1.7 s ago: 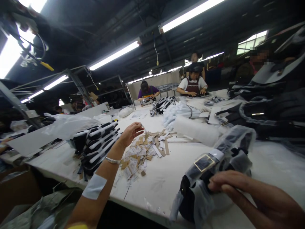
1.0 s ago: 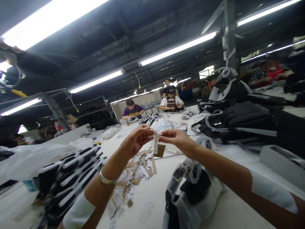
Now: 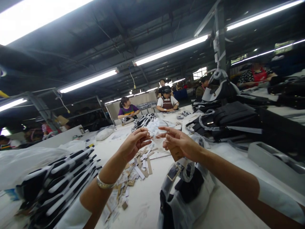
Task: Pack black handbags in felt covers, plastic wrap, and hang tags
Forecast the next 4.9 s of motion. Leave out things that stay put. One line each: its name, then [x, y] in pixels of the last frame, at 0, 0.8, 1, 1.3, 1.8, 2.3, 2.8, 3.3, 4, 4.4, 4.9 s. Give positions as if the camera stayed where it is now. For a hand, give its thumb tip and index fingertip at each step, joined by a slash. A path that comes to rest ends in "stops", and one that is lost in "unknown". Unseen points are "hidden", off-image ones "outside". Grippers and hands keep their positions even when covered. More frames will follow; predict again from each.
brown and white hang tag set on string: [175, 151] [160, 145] [165, 144] [174, 157] [173, 166] [168, 178] [176, 183] [192, 212] [176, 194] [176, 190] [186, 207]
left hand: [149, 128]/[147, 126] [152, 126]/[154, 119] [154, 128]/[157, 120] [154, 133]/[158, 126] [155, 138]/[158, 132] [159, 140]/[162, 132] [168, 159]/[172, 142] [172, 172]/[176, 163] [172, 188]/[179, 185] [154, 167]/[155, 172] [161, 172]/[162, 177]
right hand: [166, 131]/[160, 124] [162, 152]/[159, 128] [166, 145]/[166, 129] [183, 146]/[177, 140] [190, 151]/[187, 147] [182, 166]/[180, 143] [173, 177]/[173, 156] [192, 204]/[186, 200] [175, 185]/[174, 186] [176, 186]/[171, 182] [190, 206]/[193, 207]

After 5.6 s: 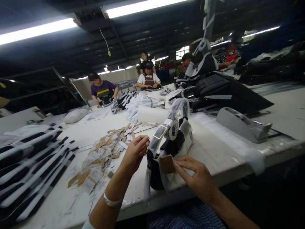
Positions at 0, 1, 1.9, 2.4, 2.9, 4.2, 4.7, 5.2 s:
black handbag wrapped in felt and plastic: [170, 155] [170, 155] [170, 155] [170, 155] [170, 155] [170, 155] [164, 145] [102, 102]
brown and white hang tag set on string: [168, 165] [166, 157] [151, 149] [152, 155] [146, 163] [165, 180] [143, 165] hidden
left hand: [149, 132]/[149, 136] [145, 148]/[142, 131] [155, 149]/[142, 125] [150, 156]/[151, 132] [147, 157]/[129, 139] [157, 188]/[135, 164] [147, 162]/[146, 161] [111, 99]/[111, 102]
right hand: [176, 160]/[172, 162] [164, 154]/[158, 155] [159, 144]/[140, 120] [156, 153]/[143, 117] [154, 143]/[149, 125] [198, 125]/[200, 115] [185, 122]/[184, 117] [182, 108]/[181, 105]

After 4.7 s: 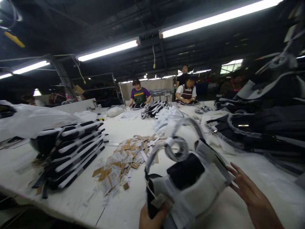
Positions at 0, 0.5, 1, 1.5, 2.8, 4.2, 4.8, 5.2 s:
black handbag wrapped in felt and plastic: [190, 184] [135, 107] [137, 114] stops
black handbag with gold clasp: [279, 126] [279, 126] [268, 124] outside [195, 201] stops
left hand: [166, 201]/[164, 197] [144, 109]/[143, 110] [192, 160]/[194, 155] [191, 151]/[190, 145] [187, 212]/[205, 205] outside/[210, 219] outside/[210, 219] unknown
right hand: [233, 170]/[229, 158] [231, 147]/[227, 141] [255, 132]/[253, 133] outside [223, 225]/[203, 198] [206, 198]/[201, 191] [189, 143]/[187, 132] [186, 143]/[185, 138]

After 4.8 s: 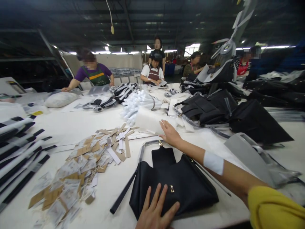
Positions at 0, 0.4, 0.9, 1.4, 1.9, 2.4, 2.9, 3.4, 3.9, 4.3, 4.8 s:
thin white felt cover sheet: [153, 122] [156, 122] [154, 122] [161, 177] [166, 192] [168, 188] [170, 184] [168, 183] [168, 184] [168, 182] [170, 179]
right hand: [161, 131]/[159, 120] [159, 129]/[158, 125] [161, 121]/[161, 119] [183, 188]/[179, 184] [185, 206]/[170, 190] [185, 207]/[170, 189] [187, 186]/[176, 175] [188, 188]/[173, 182] [190, 188]/[173, 182] [188, 190]/[172, 181] [190, 194]/[176, 178]

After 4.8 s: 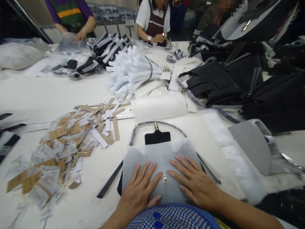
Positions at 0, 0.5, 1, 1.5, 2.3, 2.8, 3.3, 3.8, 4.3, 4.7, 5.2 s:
black handbag with gold clasp: [162, 172] [162, 172] [165, 172] [163, 175] [164, 169] [162, 171] [160, 167] [157, 164] [158, 161] stops
thin white felt cover sheet: [162, 170] [162, 154] [163, 156] [163, 160] [169, 178] [166, 194] stops
left hand: [157, 186]/[162, 168] [149, 160]/[150, 148] [152, 152]/[149, 152] [151, 150]/[154, 144] [165, 186]/[168, 164] [165, 189]/[166, 166] [160, 197]/[171, 193] [162, 197]/[172, 196] [162, 198]/[174, 193] [160, 194]/[170, 190] unknown
right hand: [181, 180]/[169, 167] [180, 157]/[171, 145] [178, 148]/[174, 146] [171, 148]/[162, 140] [158, 126]/[159, 123] [173, 170]/[162, 171] [171, 174]/[161, 174] [165, 176]/[163, 177] [163, 172]/[164, 171] [164, 170]/[164, 168] [190, 107]/[192, 103]

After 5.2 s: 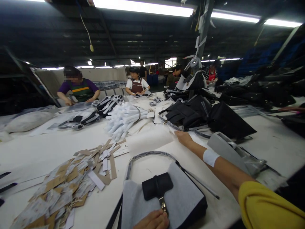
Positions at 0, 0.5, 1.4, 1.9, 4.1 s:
white rectangular foam pad: [173, 131] [184, 143] [153, 214] [157, 217] hidden
translucent plastic wrap strip: hidden hidden [219, 173] [219, 173] [169, 115]
right hand: [173, 132]/[174, 128] [198, 147]/[194, 137] [181, 204]/[161, 209] [186, 206]/[164, 210] [171, 113]/[170, 110]

